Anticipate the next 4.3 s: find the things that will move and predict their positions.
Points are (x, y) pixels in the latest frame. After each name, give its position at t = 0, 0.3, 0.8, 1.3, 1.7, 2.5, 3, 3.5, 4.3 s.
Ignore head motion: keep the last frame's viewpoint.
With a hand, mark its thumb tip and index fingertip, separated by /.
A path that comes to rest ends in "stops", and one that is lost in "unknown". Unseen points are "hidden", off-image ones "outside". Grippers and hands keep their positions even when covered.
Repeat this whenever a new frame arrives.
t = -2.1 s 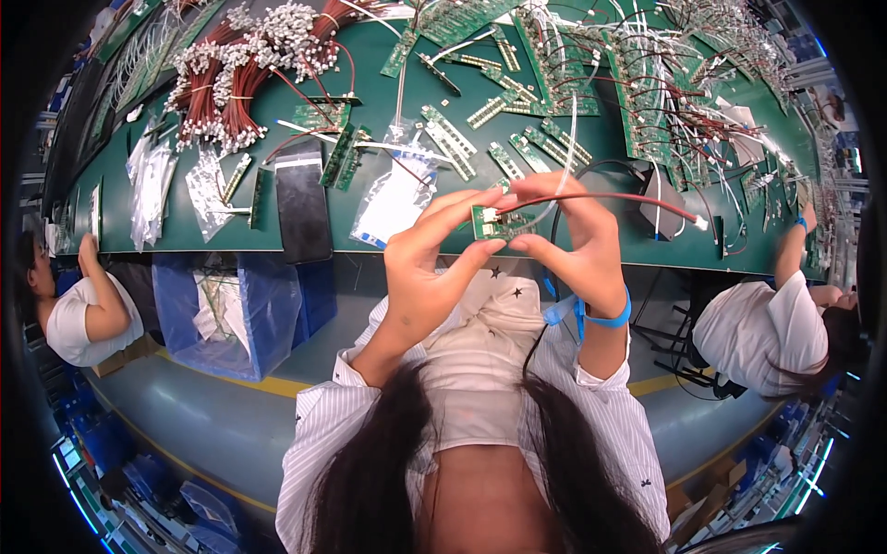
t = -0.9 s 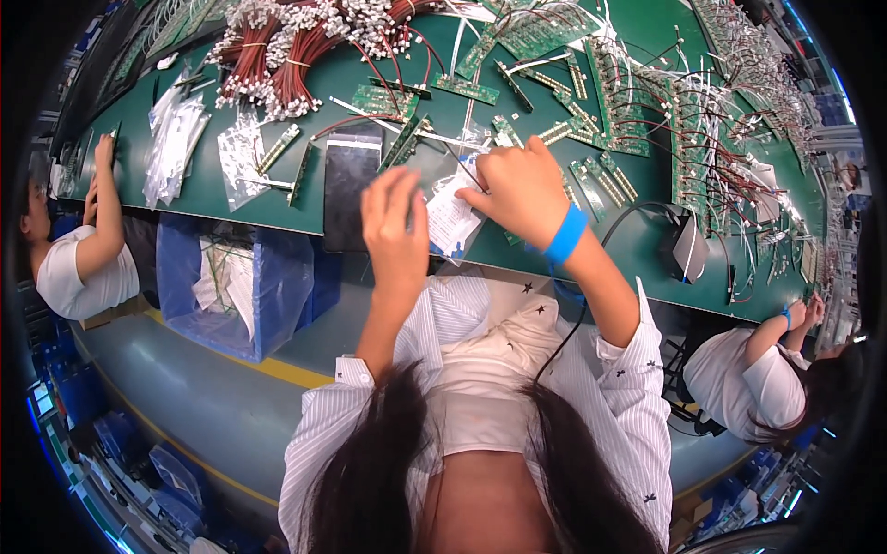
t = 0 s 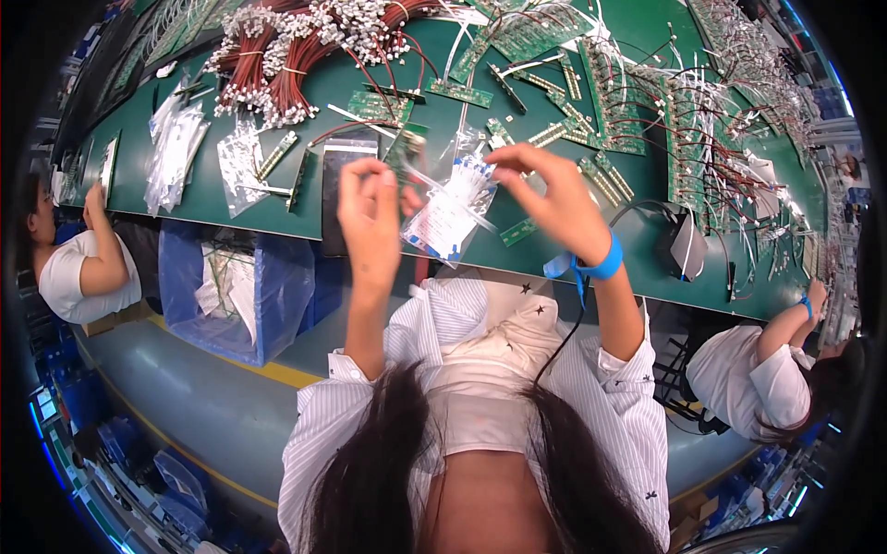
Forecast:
green circuit board with red wire and white ribbon cable: (396, 147) (396, 147) (396, 142) (406, 142) (380, 147) (446, 229) (499, 242) (507, 254) (458, 220)
narrow green circuit board with white connector: (521, 231) (521, 231) (521, 231) (521, 231) (521, 231) (519, 227) (528, 269) (502, 281) (477, 222)
left hand: (396, 173)/(391, 167) (418, 175)/(414, 172) (393, 157)/(384, 146) (376, 168)/(382, 155) (369, 163)/(362, 150) (449, 251)/(439, 205) (512, 279)/(498, 218) (508, 285)/(501, 235) (479, 234)/(461, 195)
right hand: (507, 169)/(496, 158) (505, 205)/(498, 189) (553, 239)/(551, 234) (565, 240)/(562, 235) (584, 234)/(584, 227) (551, 240)/(558, 224) (556, 276)/(553, 257) (547, 285)/(545, 270) (549, 206)/(545, 185)

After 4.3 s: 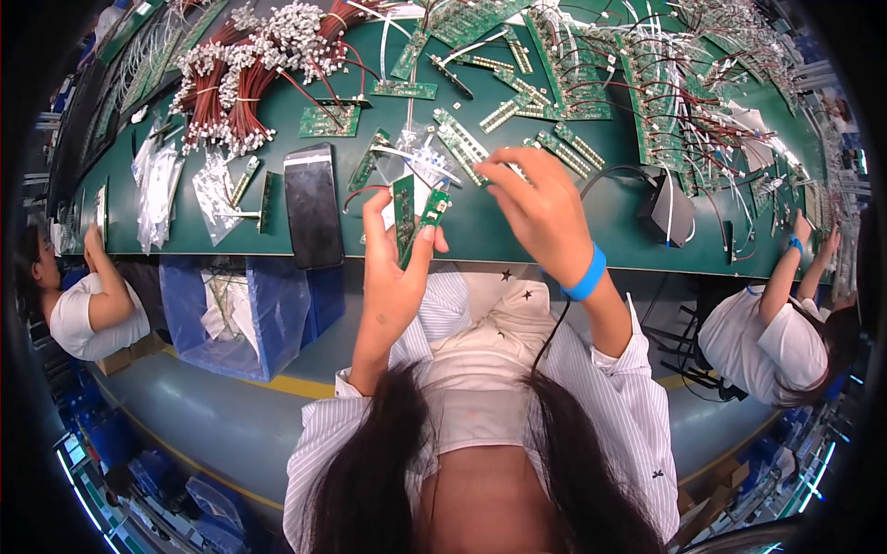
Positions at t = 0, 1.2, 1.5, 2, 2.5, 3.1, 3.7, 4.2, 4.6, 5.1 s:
green circuit board with red wire and white ribbon cable: (403, 219) (447, 236) (493, 254) (490, 259) (510, 260) (537, 246) (495, 264) hidden hidden hidden
narrow green circuit board with white connector: (431, 216) (462, 237) (460, 243) (457, 252) (454, 261) (478, 246) (446, 196) (458, 187) (475, 196) (472, 191)
left hand: (432, 229)/(409, 193) (453, 255)/(438, 211) (459, 276)/(485, 241) (462, 276)/(478, 238) (466, 268)/(487, 248) (474, 260)/(461, 203) (453, 197)/(454, 180) (417, 166)/(472, 148) (452, 182)/(460, 145) (461, 182)/(467, 146)
right hand: (504, 188)/(493, 168) (483, 232)/(487, 202) (510, 232)/(505, 217) (510, 237)/(508, 223) (549, 221)/(527, 216) (590, 205)/(551, 202) (530, 286)/(519, 271) (509, 234)/(502, 251) (501, 252)/(511, 271) (507, 239)/(509, 261)

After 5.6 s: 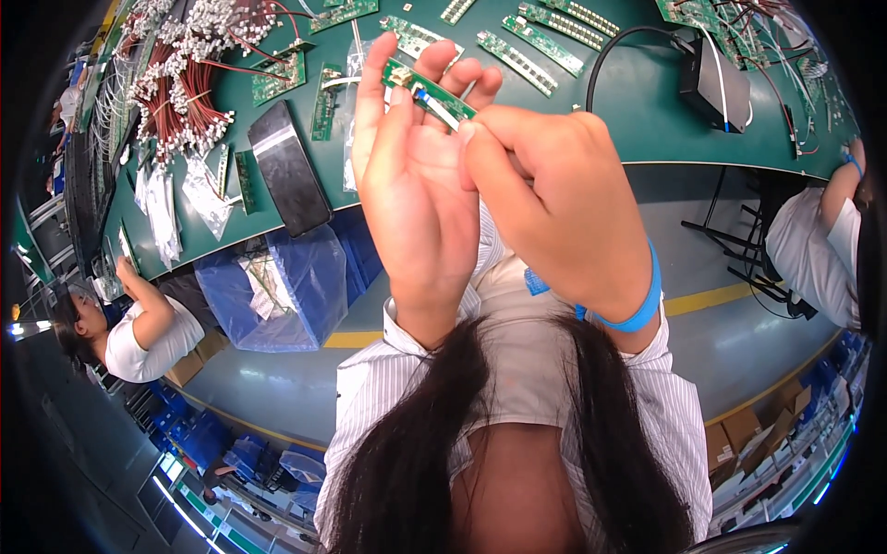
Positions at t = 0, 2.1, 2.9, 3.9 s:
narrow green circuit board with white connector: (431, 94) (412, 85) stops
left hand: (386, 90)/(392, 40) (442, 101)/(423, 26) (428, 100)/(421, 28) (425, 106)/(427, 35)
right hand: (481, 145)/(497, 177) (482, 139)/(473, 163) (478, 163)/(488, 184) unknown

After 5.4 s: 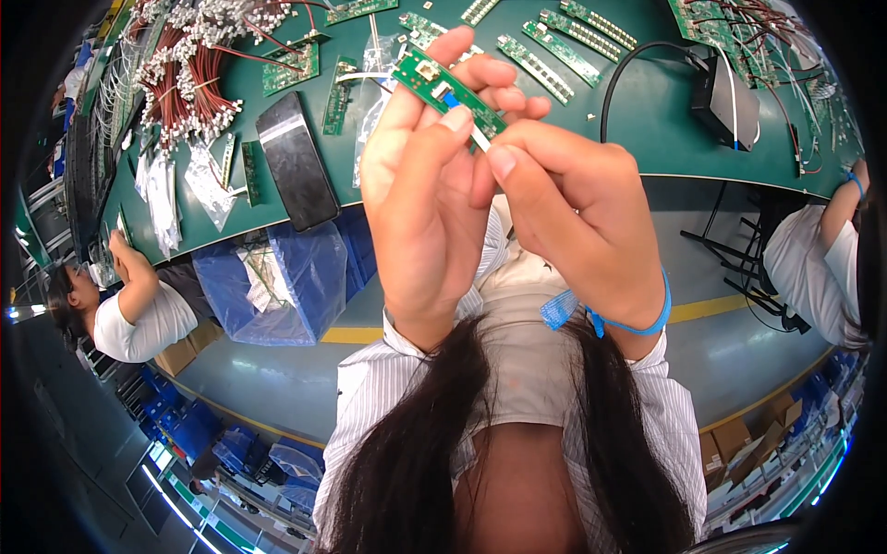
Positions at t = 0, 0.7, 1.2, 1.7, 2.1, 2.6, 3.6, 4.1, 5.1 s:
left hand: (455, 120)/(461, 37) (458, 125)/(470, 39) (470, 121)/(471, 36) stops

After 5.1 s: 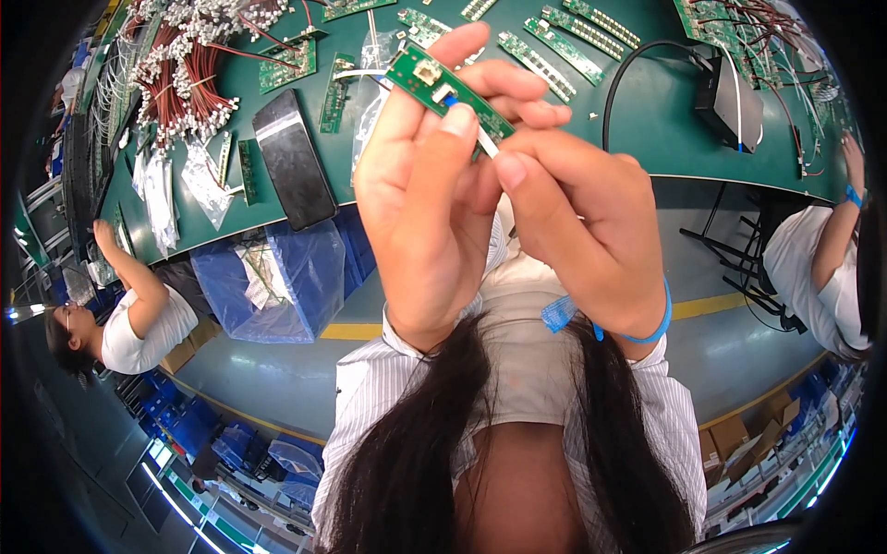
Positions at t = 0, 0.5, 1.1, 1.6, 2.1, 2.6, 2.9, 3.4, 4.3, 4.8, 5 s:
green circuit board with red wire and white ribbon cable: hidden hidden hidden hidden hidden (447, 203) (476, 139) (443, 220) (560, 184) stops
narrow green circuit board with white connector: (446, 91) (445, 91) (447, 93) (432, 97) (378, 36) (379, 51) (391, 51) (363, 92) (420, 79) (444, 67) (497, 72)
left hand: (471, 117)/(472, 31) (475, 113)/(475, 35) (452, 103)/(475, 36) (456, 98)/(459, 33) (414, 10)/outside (346, 23)/outside (354, 20)/outside (340, 60)/(385, 28) (433, 101)/(425, 19) (451, 115)/(439, 33) (481, 135)/(484, 44)
right hand: (512, 168)/(498, 181) (512, 162)/(500, 186) (510, 158)/(501, 191) (509, 165)/(507, 183) (628, 110)/(610, 79) (497, 225)/(478, 203) (481, 203)/(441, 174) (521, 216)/(485, 203) (574, 156)/(564, 110) (573, 142)/(570, 113) (555, 131)/(554, 102)

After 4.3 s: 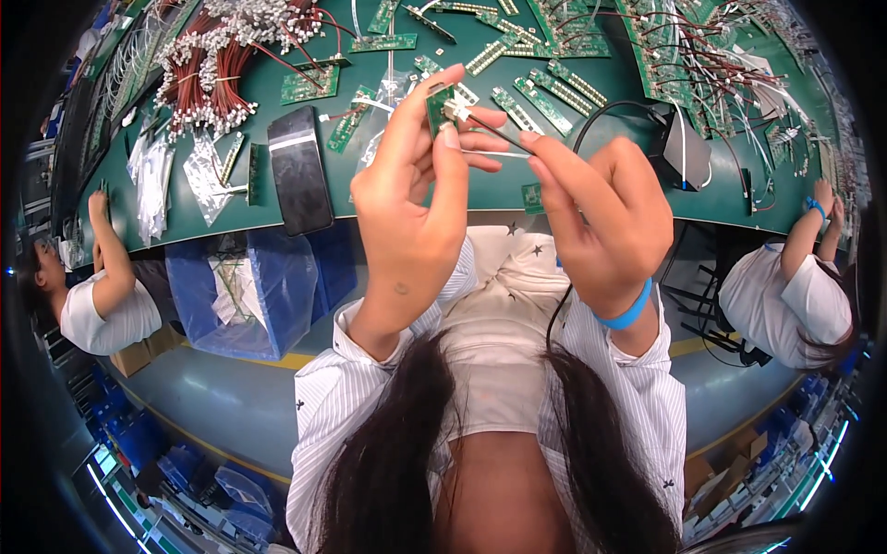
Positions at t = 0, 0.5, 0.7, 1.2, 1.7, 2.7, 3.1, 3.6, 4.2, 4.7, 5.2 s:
green circuit board with red wire and white ribbon cable: (534, 197) (533, 198) (533, 200) (614, 164) (690, 218) hidden hidden hidden hidden hidden hidden
narrow green circuit board with white connector: (446, 111) (460, 107) (497, 115) (511, 154) (718, 213) hidden hidden hidden hidden hidden hidden
left hand: (452, 128)/(457, 70) (458, 142)/(461, 81) (478, 160)/(492, 94) (486, 170)/(500, 116) (529, 173)/(521, 85) (457, 169)/(472, 143) (650, 329)/(652, 333) (665, 366)/(665, 380) (676, 364)/(673, 366) (696, 350)/(694, 353) (688, 359)/(681, 360)
right hand: (545, 180)/(541, 142) (544, 171)/(544, 146) (532, 161)/(534, 139) (534, 188)/(539, 146) (742, 222)/(744, 213) (796, 214)/(794, 205) (782, 213)/(777, 201) (755, 223)/(751, 212) (724, 244)/(722, 236) (731, 241)/(727, 236) (811, 231)/(801, 229)

